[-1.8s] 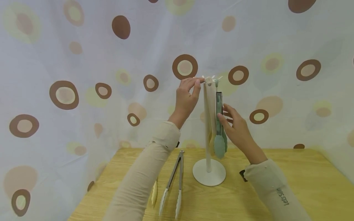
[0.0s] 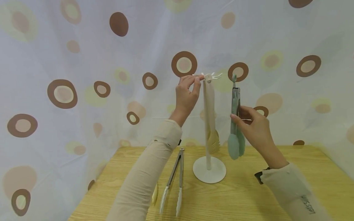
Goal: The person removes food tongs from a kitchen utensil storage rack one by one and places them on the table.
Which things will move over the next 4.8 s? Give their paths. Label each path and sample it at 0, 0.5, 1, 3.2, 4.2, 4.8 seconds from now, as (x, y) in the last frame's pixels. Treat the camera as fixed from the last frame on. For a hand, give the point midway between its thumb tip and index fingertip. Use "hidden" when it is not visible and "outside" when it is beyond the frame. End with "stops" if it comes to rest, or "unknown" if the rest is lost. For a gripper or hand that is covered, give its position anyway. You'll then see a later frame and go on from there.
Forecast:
steel tongs with teal tips: (236, 121) (241, 132) (243, 143) (243, 176) (242, 179) (242, 179)
right hand: (235, 111) (242, 120) (242, 131) (240, 163) (239, 167) (238, 168)

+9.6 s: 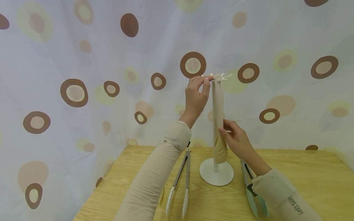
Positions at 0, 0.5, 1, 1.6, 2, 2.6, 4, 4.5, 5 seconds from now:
beige plastic tongs: (220, 120) (220, 120) (220, 120) (222, 120) (227, 119) (240, 120) (272, 135) (283, 141) (290, 154)
right hand: (222, 124) (222, 124) (222, 124) (225, 125) (228, 126) (239, 127) (271, 138) (281, 146) (286, 155)

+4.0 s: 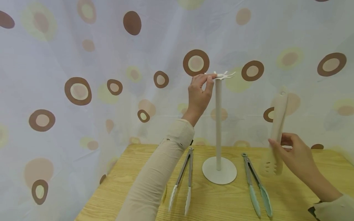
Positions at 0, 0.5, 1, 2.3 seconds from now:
beige plastic tongs: (277, 134) (288, 140) (295, 153) (296, 173)
right hand: (275, 137) (285, 146) (291, 154) (292, 168)

